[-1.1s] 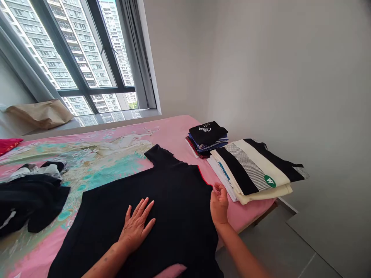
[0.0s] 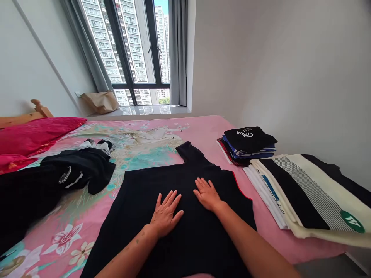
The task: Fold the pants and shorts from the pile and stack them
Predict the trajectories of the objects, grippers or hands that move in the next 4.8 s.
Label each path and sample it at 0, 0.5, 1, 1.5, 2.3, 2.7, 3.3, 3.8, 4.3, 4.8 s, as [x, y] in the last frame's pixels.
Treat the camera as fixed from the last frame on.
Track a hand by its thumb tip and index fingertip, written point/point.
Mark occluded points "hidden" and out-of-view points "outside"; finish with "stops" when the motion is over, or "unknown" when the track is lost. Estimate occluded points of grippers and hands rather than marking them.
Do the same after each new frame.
black shirt with red-trimmed collar: [177, 212] [177, 212] [177, 212] [177, 212] [177, 212] [177, 212] [177, 212] [173, 212] [168, 209] [169, 212]
left hand: [180, 211]/[180, 194] [151, 197]/[156, 188] [154, 178]/[147, 171] [150, 186]/[141, 176] outside/[108, 250] outside/[108, 251] outside/[112, 253] outside/[109, 252] [165, 218]/[162, 210] [223, 192]/[225, 173]
right hand: [195, 191]/[195, 182] [196, 189]/[198, 179] [186, 177]/[187, 169] [216, 181]/[219, 172] [250, 251]/[253, 227] outside outside [249, 211]/[253, 208] [225, 222]/[217, 208] [221, 225]/[214, 210]

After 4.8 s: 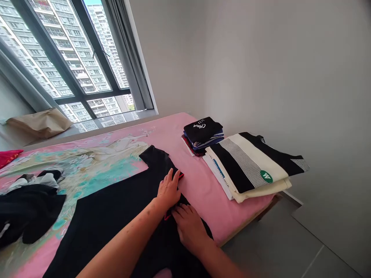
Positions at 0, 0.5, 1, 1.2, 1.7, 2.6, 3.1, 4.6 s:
black shirt with red-trimmed collar: [134, 228] [130, 234] [124, 245] [118, 248] [114, 258] [111, 260] [107, 258] [142, 224]
left hand: [178, 189]/[179, 171] [140, 190]/[143, 186] [127, 193]/[129, 189] [121, 193]/[122, 190] [105, 207]/[105, 203] [90, 218]/[90, 215] [90, 214]/[92, 220] [131, 247]/[134, 223]
right hand: [178, 223]/[170, 210] [167, 225]/[160, 220] [147, 246]/[137, 238] [130, 259]/[120, 251] outside outside outside [172, 206]/[172, 192]

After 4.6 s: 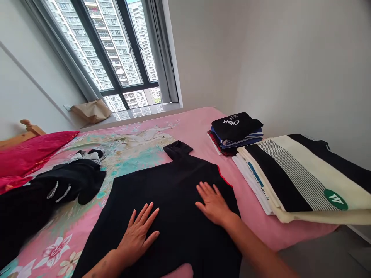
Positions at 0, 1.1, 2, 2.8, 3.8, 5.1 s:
right hand: [197, 202]/[197, 187] [187, 179]/[189, 171] [204, 175]/[212, 166] [211, 219]/[218, 201] [213, 233]/[221, 214] [222, 252]/[228, 227]

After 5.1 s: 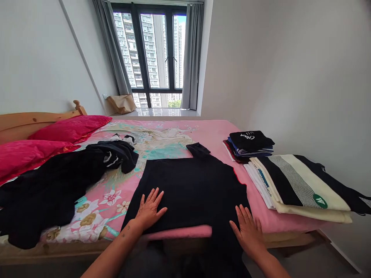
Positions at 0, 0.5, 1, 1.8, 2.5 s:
left hand: [165, 207]/[163, 193] [168, 188]/[167, 181] [168, 169]/[161, 163] [201, 183]/[200, 172] [158, 219]/[158, 202]
right hand: [231, 221]/[237, 208] [229, 201]/[230, 192] [230, 205]/[230, 194] [230, 202]/[230, 191] [235, 201]/[235, 192]

